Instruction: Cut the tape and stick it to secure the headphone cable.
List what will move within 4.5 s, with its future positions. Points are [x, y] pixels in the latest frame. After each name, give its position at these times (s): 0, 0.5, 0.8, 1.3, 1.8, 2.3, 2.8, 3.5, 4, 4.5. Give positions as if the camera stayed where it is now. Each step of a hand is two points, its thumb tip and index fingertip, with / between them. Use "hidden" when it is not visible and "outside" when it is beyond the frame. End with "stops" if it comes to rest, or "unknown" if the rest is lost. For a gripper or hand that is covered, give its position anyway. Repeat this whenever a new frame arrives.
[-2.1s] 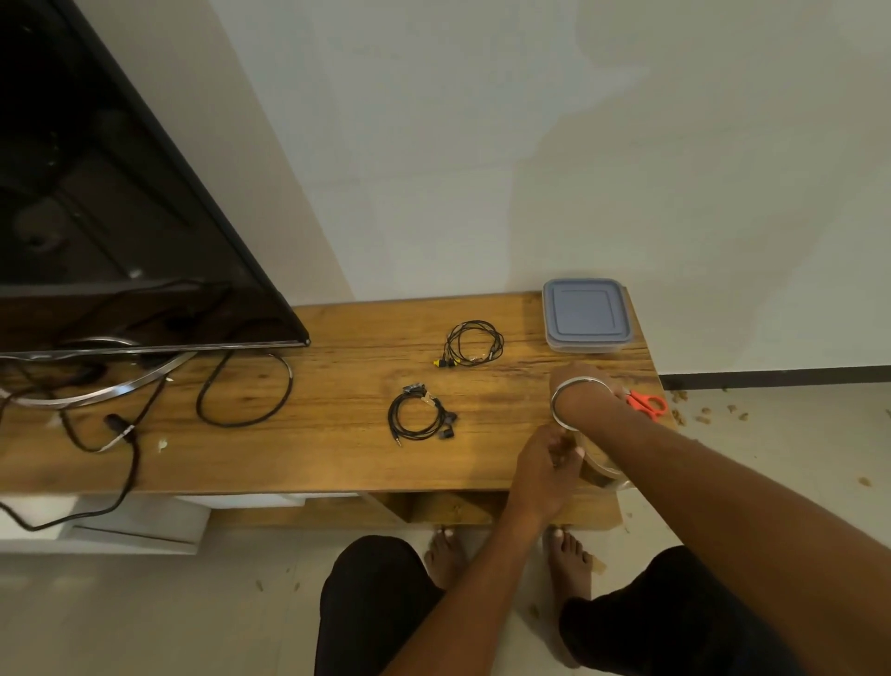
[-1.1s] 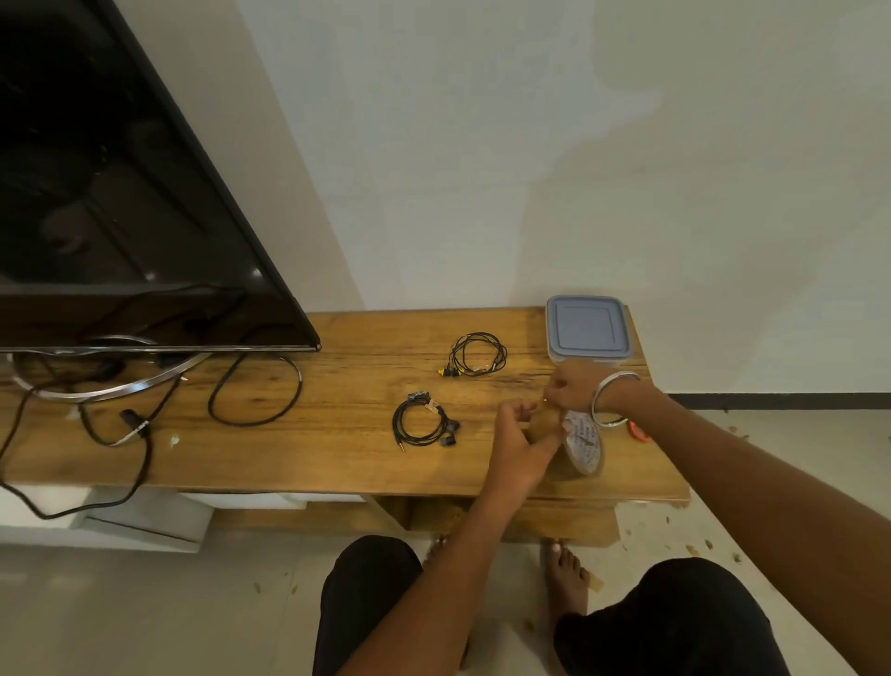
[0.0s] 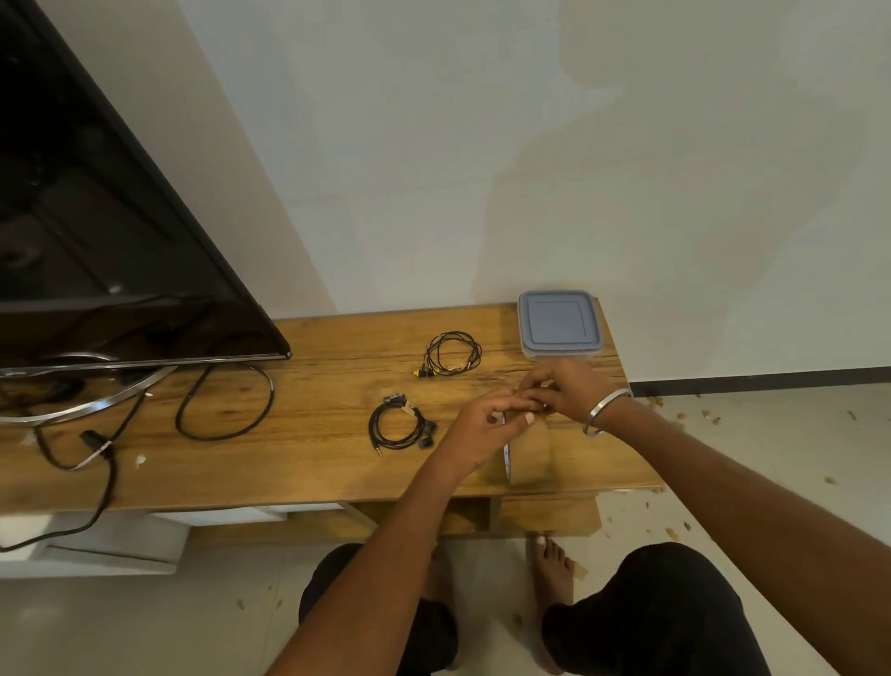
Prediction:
orange-handled scissors: [586, 400] [586, 400] [586, 400] [586, 400] [604, 399] [588, 392] [581, 408] [580, 406] [570, 399] [569, 396]
left hand: [532, 414]/[541, 404] [530, 406]/[541, 396] [532, 409]/[540, 398] [534, 408]/[541, 381] [532, 404]/[540, 379] [529, 400]/[537, 377] [532, 404]/[538, 376] [534, 407]/[540, 377] stops
right hand: [526, 391]/[520, 391] [529, 378]/[523, 377] [529, 376]/[519, 366] [580, 367]/[579, 359] [605, 405]/[625, 402] [583, 406]/[603, 425] [584, 438]/[598, 436] [595, 434]/[602, 424] [590, 423]/[590, 415] [593, 409]/[591, 406]

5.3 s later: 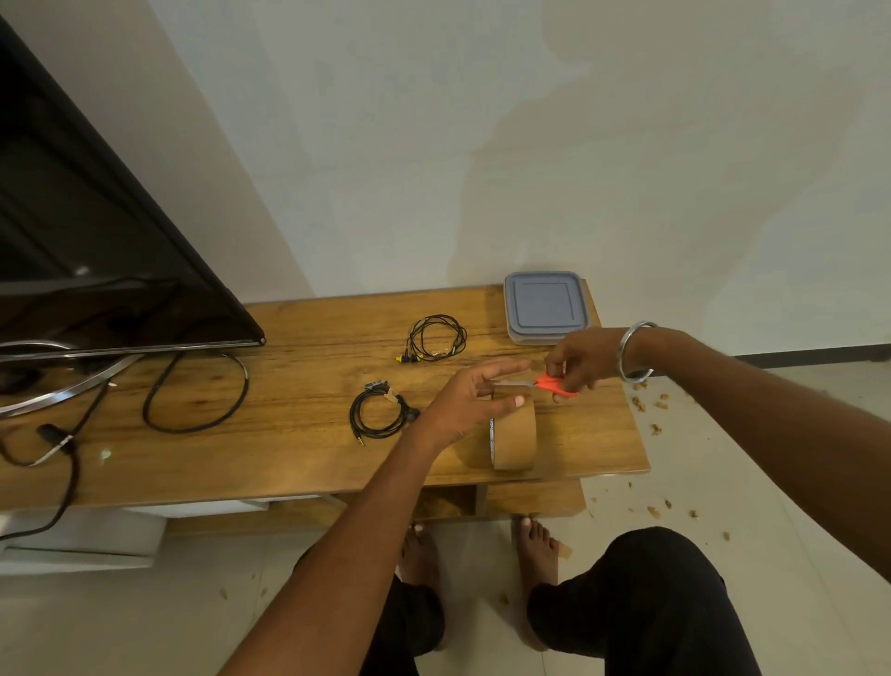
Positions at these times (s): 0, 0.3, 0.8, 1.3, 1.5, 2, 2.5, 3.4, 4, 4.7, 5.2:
brown tape roll: [514, 435] [514, 433] [514, 434] [514, 429] [511, 429] [528, 426] [558, 431] stops
orange-handled scissors: [543, 383] [581, 382] [578, 402] [587, 403] stops
cut strip of brown tape: hidden [508, 383] [505, 383] [505, 373] [503, 372] [495, 376] [474, 392] [459, 384] [463, 376] [471, 384] [474, 384]
left hand: [524, 399]/[529, 360] [522, 399]/[526, 358] [521, 399]/[523, 359] [522, 387]/[520, 346] [525, 381]/[516, 338] [501, 391]/[500, 349] [475, 409]/[481, 366] [460, 416]/[451, 362] [450, 404]/[457, 346] [428, 325]/[414, 327] [415, 335]/[416, 326]
right hand: [556, 396]/[557, 392] [590, 402]/[605, 397] [587, 415]/[603, 394] [530, 412]/[516, 387] [535, 404]/[529, 392] [535, 389]/[523, 382] [553, 404]/[539, 384] [471, 382]/[472, 376] [478, 384]/[474, 386] [487, 385]/[487, 383] [489, 383]/[489, 383]

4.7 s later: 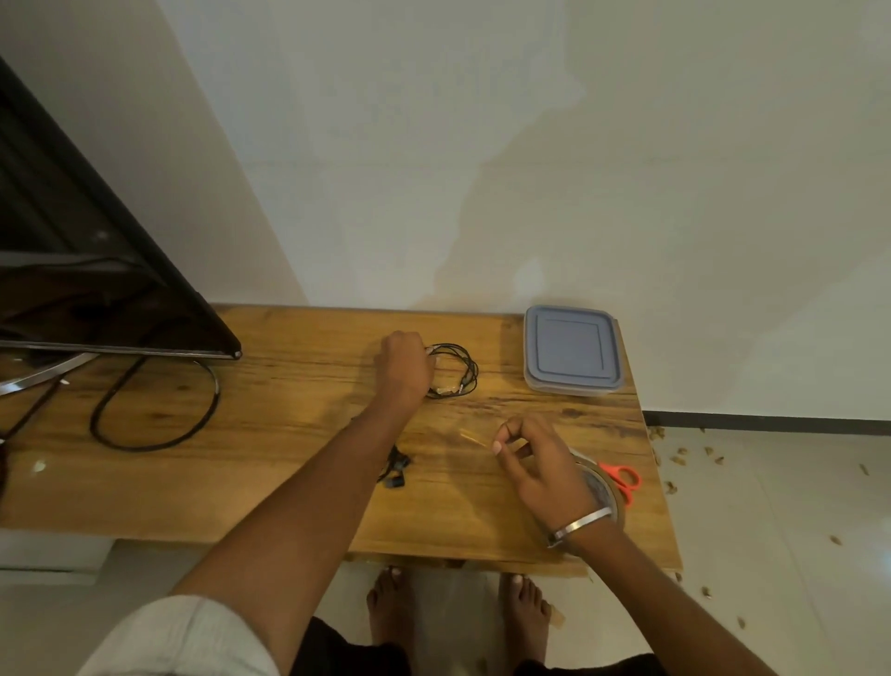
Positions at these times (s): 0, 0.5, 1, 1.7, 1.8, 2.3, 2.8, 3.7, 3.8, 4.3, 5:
cut strip of brown tape: [476, 439] [480, 440] [481, 441] [483, 427] [481, 423] [475, 429] [463, 438] [452, 437] [453, 439] [462, 453] [461, 463]
black headphone cable with yellow earbuds: [448, 371] [446, 382] [448, 390] [443, 397] [438, 401] [454, 468] [456, 453] [456, 474] [455, 479] [459, 468] [453, 476]
left hand: [433, 353]/[417, 353] [417, 364]/[419, 353] [435, 365]/[430, 363] [425, 375]/[435, 369] [422, 377]/[432, 374] [441, 428]/[458, 433] [420, 409]/[431, 414] [446, 443]/[452, 420] [442, 449]/[454, 442] [432, 444]/[455, 427] [443, 428]/[475, 423]
right hand: [495, 443]/[496, 442] [498, 442]/[498, 441] [500, 442]/[500, 442] [503, 428]/[504, 429] [501, 421]/[504, 423] [467, 460]/[473, 459] [482, 439]/[488, 441] [471, 432]/[474, 445] [474, 436]/[477, 449] [484, 440]/[491, 462] [478, 457]/[483, 457]

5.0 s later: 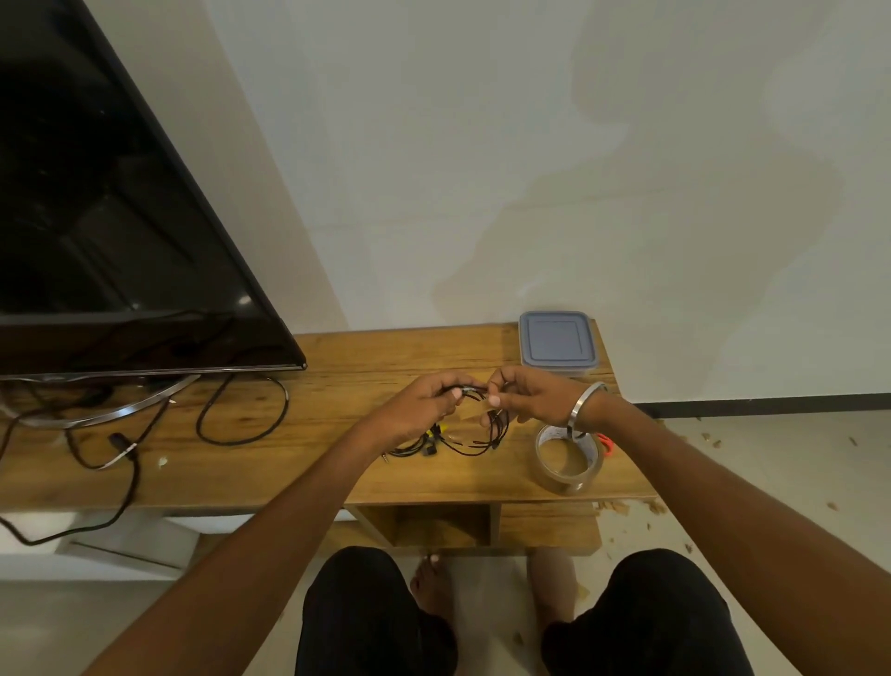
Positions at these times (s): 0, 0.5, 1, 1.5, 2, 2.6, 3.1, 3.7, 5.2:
left hand: [460, 389]/[482, 385] [463, 393]/[485, 389] [476, 402]/[485, 390] [470, 389]/[473, 370] [468, 389]/[475, 378] [465, 385]/[468, 378] [463, 389]/[471, 384] [457, 399]/[460, 395] [458, 399]/[455, 396]
right hand: [484, 400]/[488, 400] [490, 393]/[491, 391] [482, 393]/[485, 392] [478, 386]/[476, 387] [479, 384]/[473, 398] [461, 408]/[470, 404] [464, 407]/[471, 398] [473, 396]/[472, 380] [467, 405]/[466, 408]

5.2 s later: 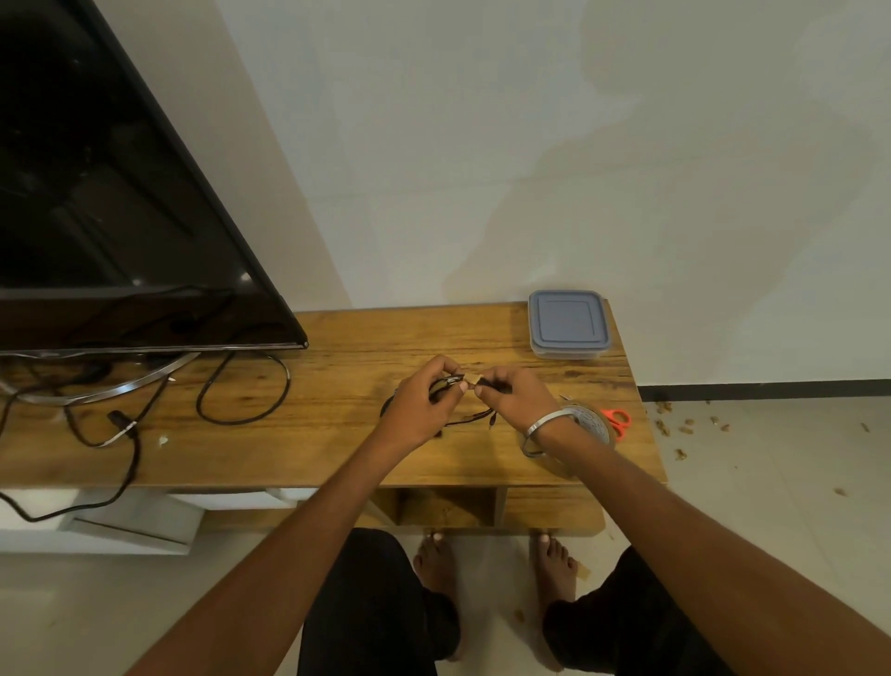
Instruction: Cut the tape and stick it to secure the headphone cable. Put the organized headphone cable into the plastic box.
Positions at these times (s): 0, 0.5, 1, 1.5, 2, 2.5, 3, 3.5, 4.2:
cut strip of brown tape: [471, 382] [467, 386] [465, 386] [472, 392] [478, 396] [483, 400] hidden hidden hidden
black headphone cable with yellow earbuds: [465, 401] [464, 407] [463, 415] [460, 419] [470, 420] [478, 422] [471, 423] stops
clear plastic box: [568, 330] [568, 330] [568, 330] [568, 330] [568, 330] [568, 330] [568, 330] [564, 330] [476, 354]
blue-grey box lid: [568, 319] [568, 319] [568, 319] [568, 319] [568, 319] [568, 319] [568, 319] [564, 319] [474, 345]
left hand: [466, 381]/[462, 379] [468, 388]/[462, 391] [456, 382]/[466, 388] [450, 383]/[457, 393] [466, 389]/[472, 395] [469, 392]/[473, 394] [486, 362]/[491, 364] [528, 352]/[522, 344] [441, 378]/[446, 381]
right hand: [475, 388]/[474, 391] [468, 383]/[470, 381] [469, 388]/[466, 377] [463, 394]/[455, 379] [479, 386]/[471, 388] [500, 397]/[487, 392] [527, 371]/[514, 361] [590, 354]/[594, 331] [495, 373]/[497, 347]

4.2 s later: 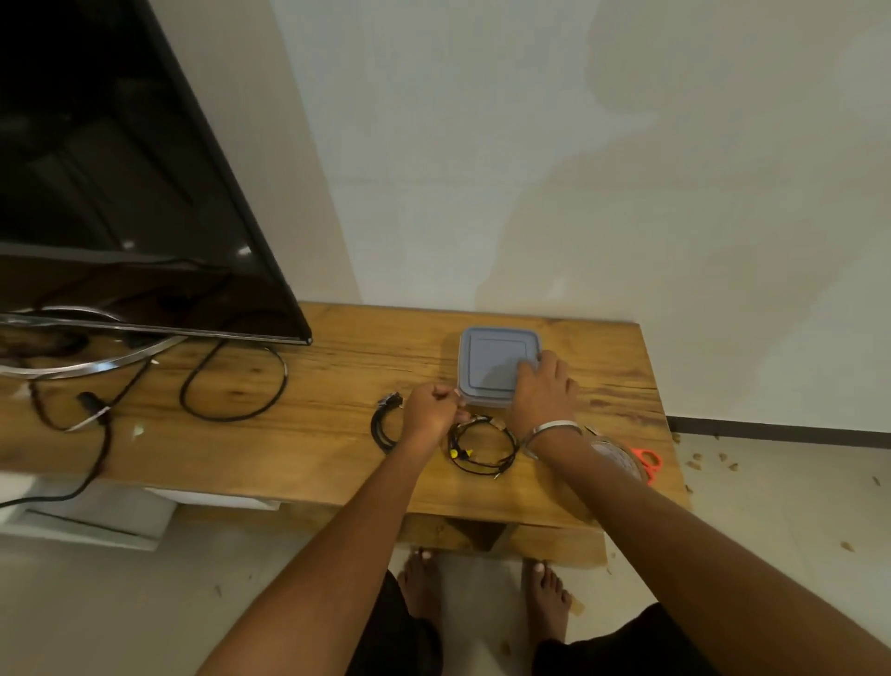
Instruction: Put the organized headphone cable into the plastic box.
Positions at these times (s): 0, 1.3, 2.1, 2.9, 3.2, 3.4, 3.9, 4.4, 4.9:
coiled all-black headphone cable: [394, 422] [394, 422] [394, 422] [394, 422] [394, 422] [405, 423] [403, 428] [398, 411] [449, 348]
clear plastic box: [498, 372] [508, 367] [503, 369] [501, 363] [493, 365] [472, 365] [452, 364] stops
blue-grey box lid: [498, 362] [507, 357] [501, 359] [580, 343] [569, 366] [547, 369] [527, 368] stops
left hand: [456, 393]/[461, 397] [461, 401]/[469, 398] [462, 406]/[469, 397] [450, 391]/[453, 388] [393, 384]/[399, 374] [389, 402]/[375, 393] [380, 406]/[375, 411] [380, 388]/[387, 383] [420, 325]/[427, 323]
right hand: [519, 396]/[523, 367] [486, 411]/[489, 400] [483, 412]/[483, 403] [611, 352]/[619, 339] [592, 401]/[628, 380] [582, 398]/[594, 391] [549, 406]/[546, 382] [512, 429]/[507, 406] [513, 427]/[510, 407]

